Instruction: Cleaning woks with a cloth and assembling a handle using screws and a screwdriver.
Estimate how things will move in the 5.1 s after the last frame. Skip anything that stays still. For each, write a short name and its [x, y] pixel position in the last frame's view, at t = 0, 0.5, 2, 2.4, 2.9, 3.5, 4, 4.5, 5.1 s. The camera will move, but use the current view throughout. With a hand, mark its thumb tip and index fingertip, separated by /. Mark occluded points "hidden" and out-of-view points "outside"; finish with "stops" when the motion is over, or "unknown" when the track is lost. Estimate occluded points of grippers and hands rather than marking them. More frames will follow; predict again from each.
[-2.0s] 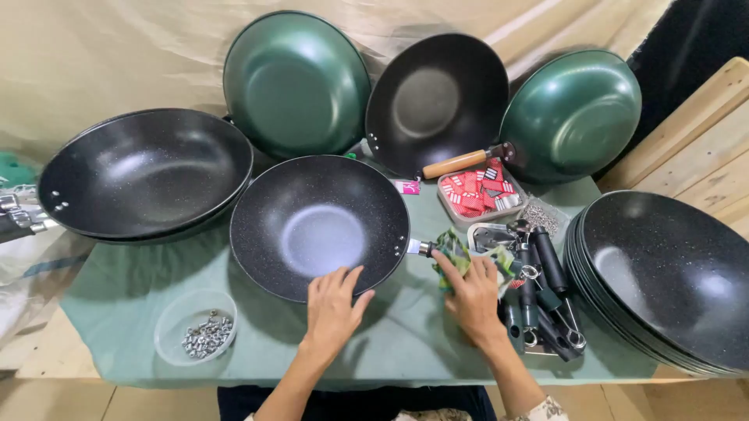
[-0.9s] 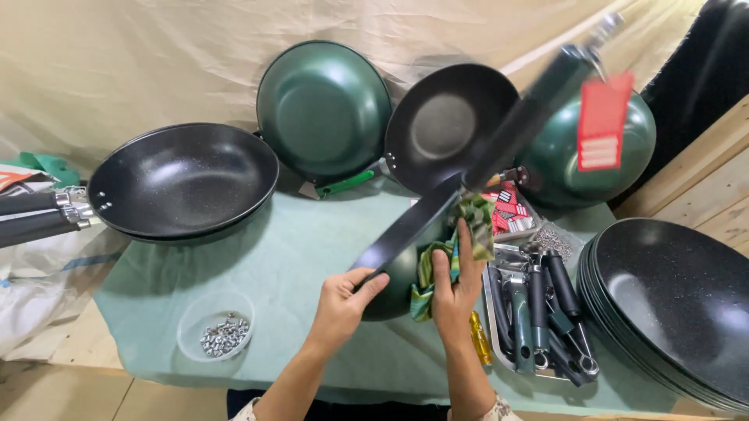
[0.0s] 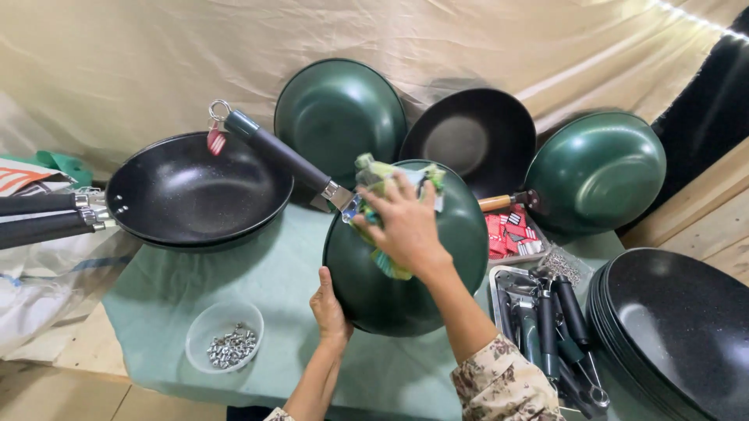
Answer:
green wok with black interior and black-green handle: [405, 248] [402, 247] [416, 210] [417, 209] [415, 209] [410, 207] [417, 211] [425, 217] [429, 216]
green patterned cloth: [396, 205] [431, 178] [407, 208] [421, 179] [424, 208] [454, 275] [466, 194] [398, 163] [427, 163]
left hand: [322, 266]/[342, 289] [322, 266]/[336, 285] [334, 194]/[345, 209] [339, 193]/[350, 207] [339, 194]/[352, 209] [330, 203]/[341, 216] [333, 201]/[342, 218] [338, 204]/[348, 223] [346, 212]/[342, 241]
right hand: [352, 220]/[357, 191] [405, 158]/[414, 153] [370, 232]/[371, 210] [391, 182]/[398, 163] [398, 211]/[402, 193] [472, 260]/[481, 250] [451, 184]/[464, 164] [363, 185]/[362, 163] [398, 150]/[405, 145]

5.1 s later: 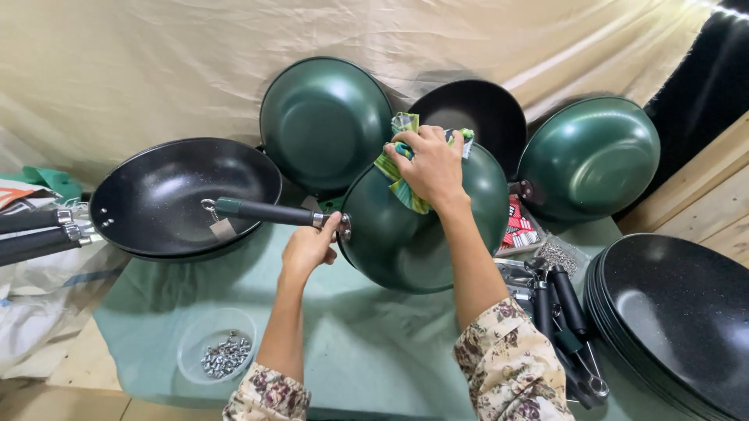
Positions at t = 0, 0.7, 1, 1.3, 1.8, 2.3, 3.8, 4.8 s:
green wok with black interior and black-green handle: [423, 214] [429, 212] [425, 209] [426, 209] [433, 214] [433, 207] [433, 213] [435, 238]
green patterned cloth: [418, 160] [461, 165] [503, 219] [477, 190] [490, 249] [438, 214] [504, 233] [499, 223]
left hand: [338, 214]/[336, 243] [368, 162]/[368, 190] [356, 166]/[359, 193] [354, 169]/[359, 194] [358, 171]/[358, 204] [364, 167]/[364, 202] [357, 180]/[357, 218] [371, 201]/[354, 232]
right hand: [388, 148]/[395, 143] [443, 152]/[448, 141] [508, 201]/[511, 196] [471, 179]/[481, 164] [488, 244]/[508, 231] [411, 231]/[413, 211] [510, 214]/[505, 210] [493, 190]/[490, 183]

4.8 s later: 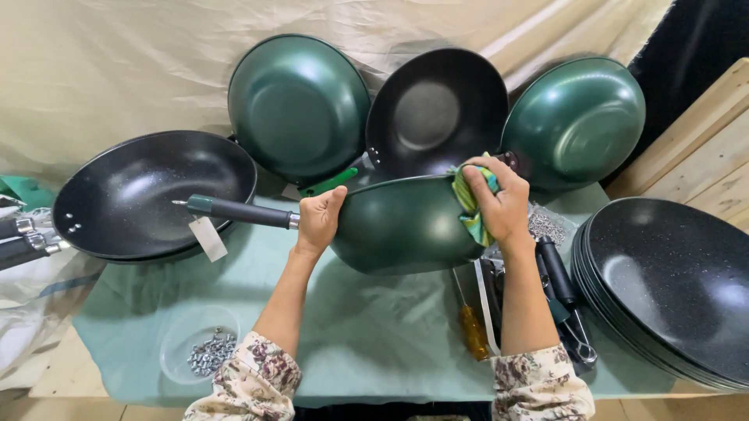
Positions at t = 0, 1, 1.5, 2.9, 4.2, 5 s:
green wok with black interior and black-green handle: [410, 222] [404, 285] [401, 297] [386, 211] [387, 205] [393, 202]
green patterned cloth: [473, 201] [464, 342] [445, 369] [474, 302] [379, 237] [384, 235]
left hand: [342, 188]/[328, 221] [312, 269]/[297, 241] [327, 313]/[331, 305] [341, 277]/[335, 259] [343, 255]/[340, 255] [352, 272]/[348, 260]
right hand: [464, 167]/[461, 160] [436, 345]/[434, 331] [422, 382]/[428, 374] [501, 291]/[493, 284] [363, 257]/[360, 234] [368, 251]/[367, 229]

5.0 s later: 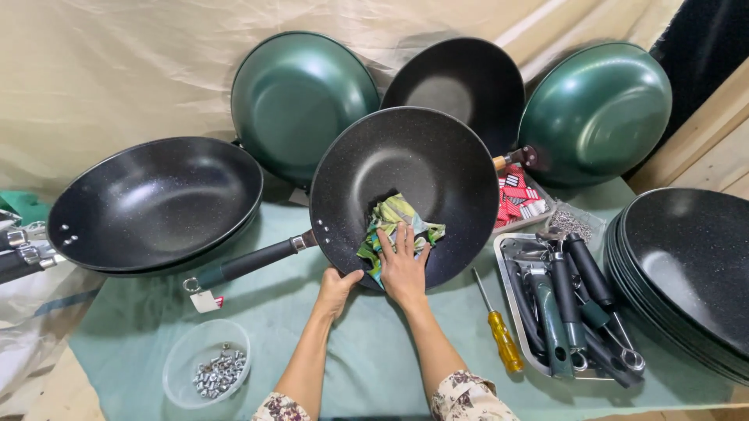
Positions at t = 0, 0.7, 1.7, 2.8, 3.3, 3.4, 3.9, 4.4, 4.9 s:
green wok with black interior and black-green handle: [404, 200] [402, 202] [407, 205] [412, 209] [408, 207] [412, 205] [415, 210] [417, 212] [407, 206]
green patterned cloth: [397, 234] [416, 230] [418, 172] [366, 222] [341, 205] [352, 215] [411, 173] [433, 197] [359, 227]
left hand: [364, 274]/[359, 262] [362, 272]/[359, 267] [360, 273]/[358, 278] [362, 278]/[362, 277] [359, 276]/[359, 275] [358, 277]/[356, 268] [362, 277]/[362, 278] [361, 280]/[360, 272] [357, 275]/[355, 262]
right hand: [382, 251]/[379, 228] [401, 252]/[394, 230] [402, 198]/[400, 164] [380, 252]/[358, 244] [324, 224]/[323, 195] [341, 246]/[329, 224] [398, 212]/[388, 177] [431, 239]/[421, 223] [361, 262]/[342, 243]

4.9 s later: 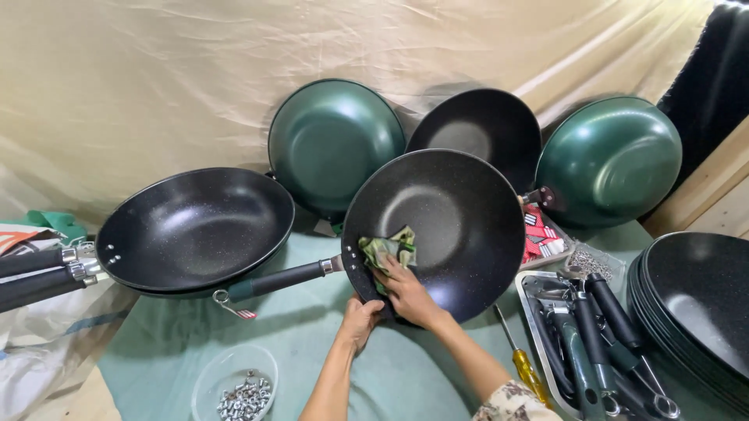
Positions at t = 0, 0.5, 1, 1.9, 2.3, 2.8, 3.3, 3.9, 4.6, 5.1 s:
green patterned cloth: [389, 254] [394, 224] [481, 214] [386, 149] [457, 162] [430, 209] [397, 247] [436, 261] [467, 207] [400, 259]
right hand: [389, 288]/[372, 269] [376, 255]/[372, 236] [458, 241]/[465, 231] [387, 188]/[371, 179] [417, 179]/[428, 168] [420, 239]/[414, 217] [403, 277]/[382, 259] [424, 289]/[421, 261] [458, 226]/[450, 205] [408, 289]/[395, 282]

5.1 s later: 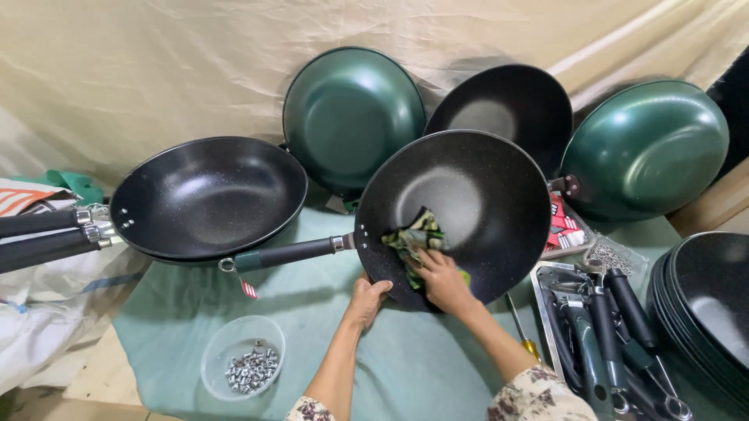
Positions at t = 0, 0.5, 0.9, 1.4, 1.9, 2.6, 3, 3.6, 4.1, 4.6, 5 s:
green wok with black interior and black-green handle: [452, 220] [457, 222] [454, 221] [447, 216] [458, 225] [454, 223] [454, 226] [452, 225] [439, 223] [431, 228] [423, 242]
green patterned cloth: [418, 243] [464, 170] [371, 229] [317, 225] [277, 245] [428, 236] [469, 177] [517, 218] [530, 210] [530, 263] [526, 278]
left hand: [396, 284]/[390, 269] [402, 283]/[394, 276] [395, 279]/[390, 263] [395, 280]/[375, 268] [395, 286]/[389, 277] [396, 289]/[393, 273] [396, 289]/[391, 275] [395, 291]/[389, 273] [387, 289]/[381, 271] [373, 300]/[366, 287] [349, 314]/[344, 281]
right hand: [424, 275]/[411, 267] [453, 195]/[450, 163] [364, 259]/[360, 227] [297, 264]/[279, 252] [279, 276]/[263, 273] [425, 271]/[413, 254] [453, 214]/[446, 174] [521, 261]/[508, 241] [522, 242]/[535, 212] [512, 275]/[550, 259] [512, 293]/[548, 276]

